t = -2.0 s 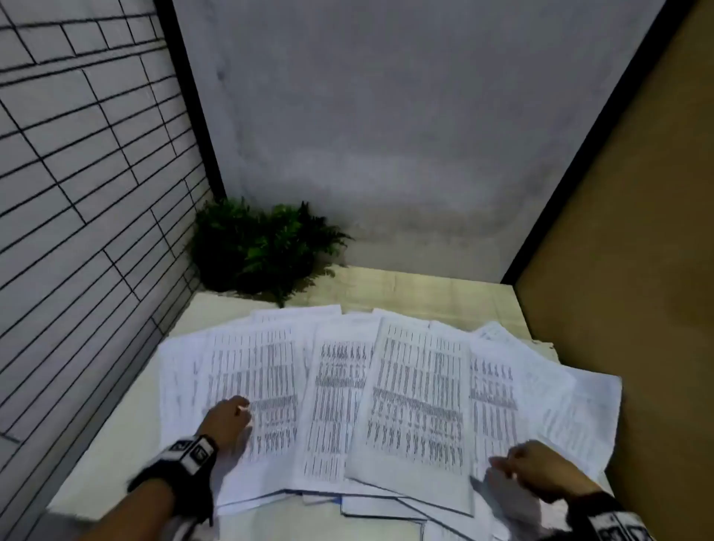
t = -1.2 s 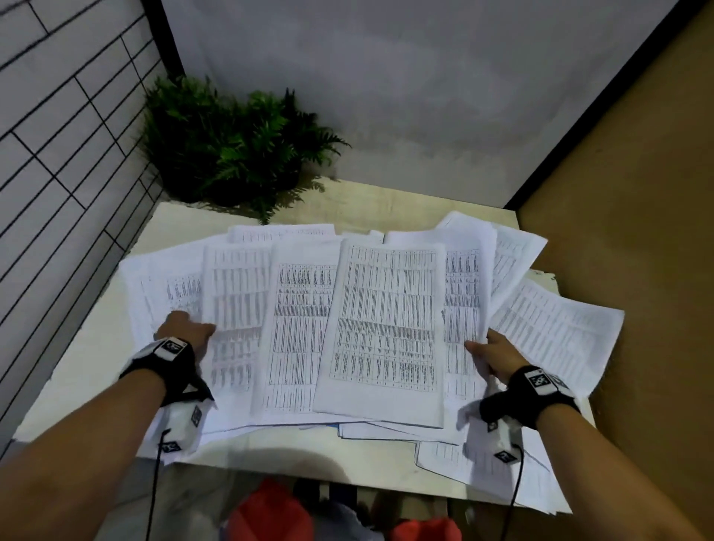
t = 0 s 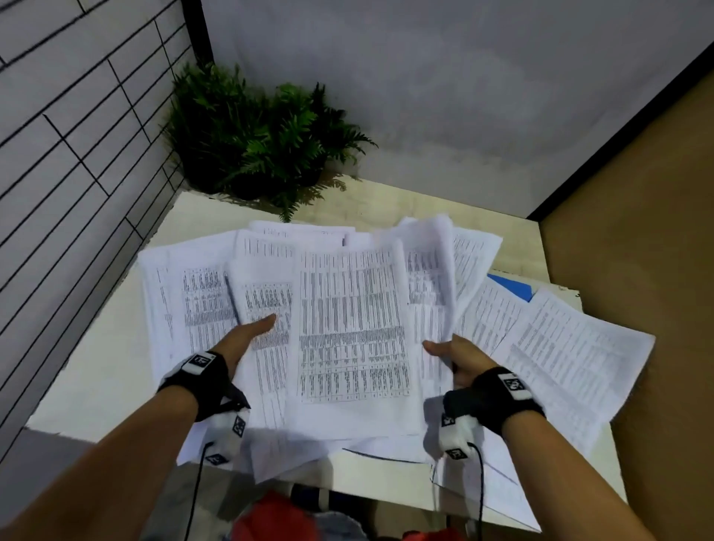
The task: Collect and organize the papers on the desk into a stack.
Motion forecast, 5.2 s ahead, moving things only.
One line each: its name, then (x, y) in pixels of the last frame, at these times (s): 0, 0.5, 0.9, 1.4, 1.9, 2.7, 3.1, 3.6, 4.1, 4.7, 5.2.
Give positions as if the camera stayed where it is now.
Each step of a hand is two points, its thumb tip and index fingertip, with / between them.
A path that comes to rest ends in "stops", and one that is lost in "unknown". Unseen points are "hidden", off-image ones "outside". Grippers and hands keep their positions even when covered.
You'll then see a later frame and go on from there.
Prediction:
stack of printed papers: (348, 335) (351, 333) (362, 330) (355, 311) (355, 302) (355, 235) (357, 288) (362, 309) (354, 292) (320, 260) (355, 311)
left hand: (275, 313)/(268, 315) (280, 331)/(277, 330) (274, 324)/(253, 319) (287, 329)/(286, 331) (285, 306)/(280, 308) (290, 318)/(287, 272) (315, 329)/(295, 283) (323, 339)/(316, 289) (331, 297)/(309, 274) (288, 279)/(288, 281) (320, 305)/(311, 324)
right hand: (421, 344)/(421, 342) (399, 323)/(439, 321) (434, 338)/(456, 330) (409, 326)/(418, 316) (395, 316)/(408, 312) (408, 289)/(416, 269) (403, 306)/(411, 274) (414, 286)/(435, 257) (416, 245)/(459, 193) (468, 322)/(486, 310) (544, 389)/(557, 397)

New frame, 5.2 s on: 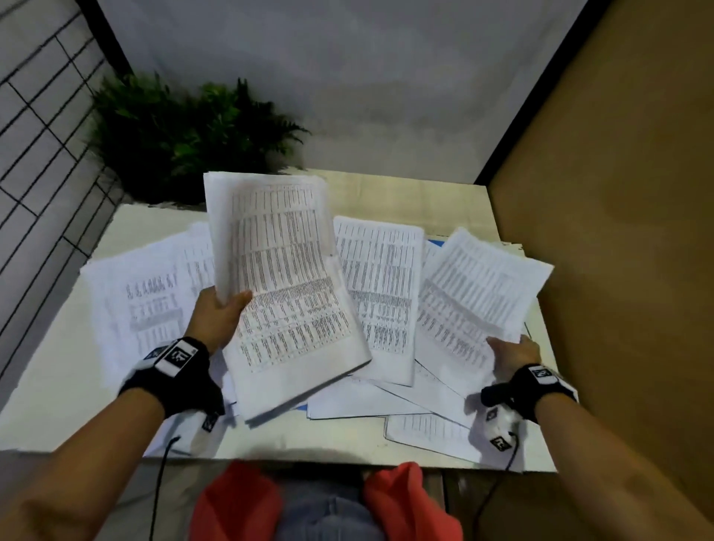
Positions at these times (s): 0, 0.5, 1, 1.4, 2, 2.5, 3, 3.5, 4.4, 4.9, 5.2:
stack of printed papers: (284, 290) (314, 297) (309, 306) (326, 310) (350, 226) (330, 285) (293, 254) (290, 293) (305, 287) (348, 259) (323, 291)
left hand: (250, 289)/(240, 307) (283, 297)/(278, 315) (276, 301)/(268, 313) (321, 303)/(320, 295) (280, 285)/(283, 252) (295, 279)/(287, 262) (258, 280)/(258, 292) (253, 300)/(252, 305) (267, 292)/(267, 288) (252, 257)/(284, 261) (277, 304)/(272, 265)
right hand: (489, 339)/(505, 346) (473, 341)/(487, 340) (581, 278)/(591, 278) (488, 281)/(486, 273) (381, 280)/(397, 248) (374, 283)/(378, 264) (446, 328)/(470, 312) (442, 327)/(467, 333) (598, 216)/(606, 205) (398, 281)/(403, 272) (372, 279)/(381, 253)

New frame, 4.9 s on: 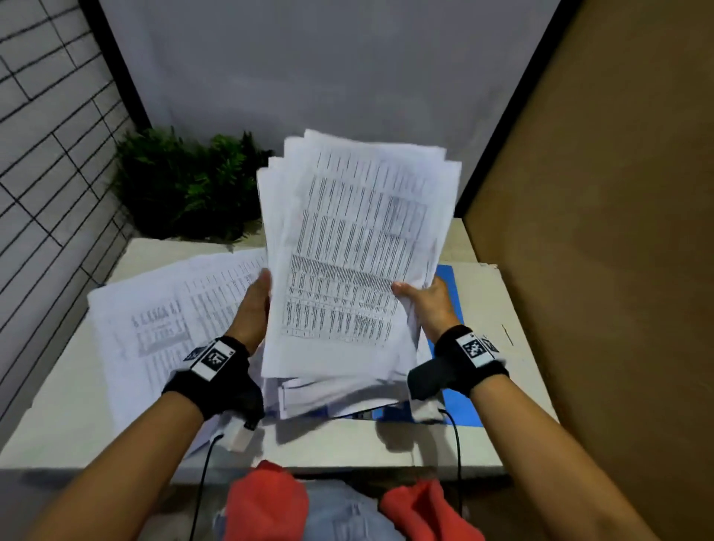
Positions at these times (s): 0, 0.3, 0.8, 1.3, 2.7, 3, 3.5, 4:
stack of printed papers: (351, 268) (333, 291) (333, 285) (329, 274) (271, 300) (294, 275) (359, 257) (349, 282)
left hand: (272, 266)/(298, 269) (301, 293)/(292, 268) (305, 291)/(289, 272) (298, 288)/(286, 272) (231, 320)/(229, 331) (265, 297)/(262, 308) (269, 255)/(293, 266) (312, 280)/(299, 268)
right hand: (394, 288)/(398, 279) (372, 284)/(379, 262) (375, 252)/(381, 232) (364, 271)/(368, 250) (475, 265)/(473, 262) (511, 234)/(515, 234) (411, 287)/(415, 260) (385, 271)/(393, 254)

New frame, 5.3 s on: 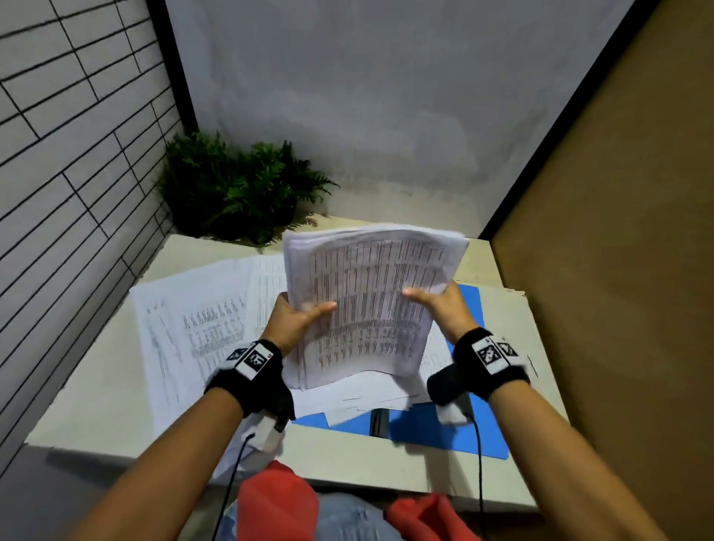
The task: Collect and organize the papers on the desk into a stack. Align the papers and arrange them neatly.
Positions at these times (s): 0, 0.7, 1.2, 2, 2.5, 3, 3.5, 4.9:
stack of printed papers: (366, 303) (384, 280) (372, 297) (328, 272) (354, 264) (356, 305) (343, 299) (266, 316)
left hand: (339, 305)/(325, 287) (183, 363)/(127, 363) (199, 331)/(188, 335) (279, 279)/(276, 267) (315, 280)/(244, 230) (317, 298)/(302, 267) (318, 293)/(304, 274) (231, 321)/(221, 330)
right hand: (394, 293)/(410, 289) (413, 297)/(415, 296) (403, 309)/(406, 308) (391, 279)/(390, 294) (395, 284)/(405, 265) (404, 272)/(420, 245) (307, 279)/(293, 218) (383, 338)/(408, 333)

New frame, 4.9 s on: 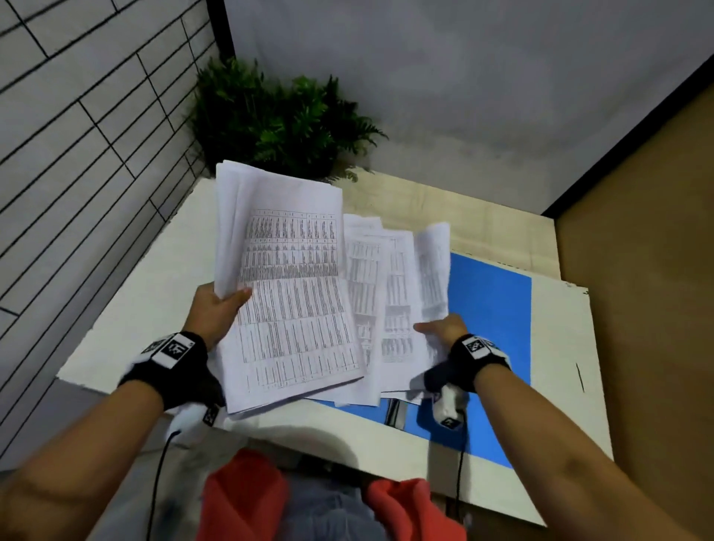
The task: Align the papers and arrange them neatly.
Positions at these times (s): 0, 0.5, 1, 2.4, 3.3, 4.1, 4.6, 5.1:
stack of printed papers: (288, 288) (296, 296) (320, 295) (429, 240) (402, 306) (227, 286) (204, 289) (173, 300)
left hand: (250, 288)/(238, 299) (260, 295)/(256, 294) (283, 292)/(280, 292) (371, 302)/(355, 263) (360, 307)/(362, 265) (185, 294)/(181, 294) (162, 298)/(164, 298) (134, 315)/(135, 312)
right hand: (414, 324)/(442, 320) (472, 303)/(480, 302) (593, 312)/(604, 302) (483, 319)/(498, 296) (454, 296)/(468, 263) (389, 320)/(420, 315) (333, 336)/(362, 320) (351, 328)/(366, 313)

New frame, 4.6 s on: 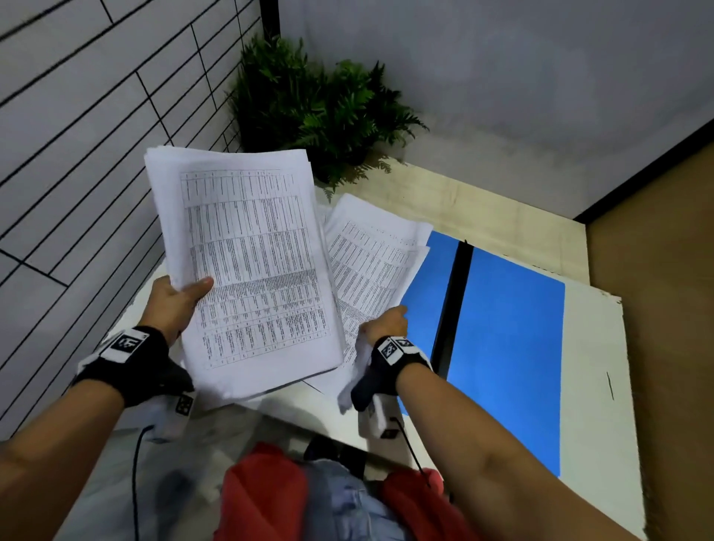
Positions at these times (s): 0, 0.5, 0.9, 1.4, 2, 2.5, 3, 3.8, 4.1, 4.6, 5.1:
stack of printed papers: (251, 273) (223, 283) (212, 285) (299, 274) (497, 236) (462, 312) (456, 310) (442, 313) (443, 305) (434, 301) (422, 291)
left hand: (210, 280)/(213, 279) (186, 295)/(187, 292) (173, 301)/(171, 291) (277, 274)/(274, 269) (432, 276)/(414, 243) (431, 290)/(416, 245) (422, 293)/(413, 257) (408, 298)/(396, 236) (408, 286)/(392, 235) (408, 285)/(394, 238) (380, 275)/(379, 220)
right hand: (368, 328)/(396, 314) (387, 322)/(400, 307) (444, 305)/(453, 308) (470, 288)/(467, 274) (490, 308)/(506, 286) (542, 280)/(588, 236) (510, 285)/(556, 193) (547, 250)/(568, 242) (576, 244)/(569, 247) (504, 272)/(559, 192) (502, 258)/(521, 231)

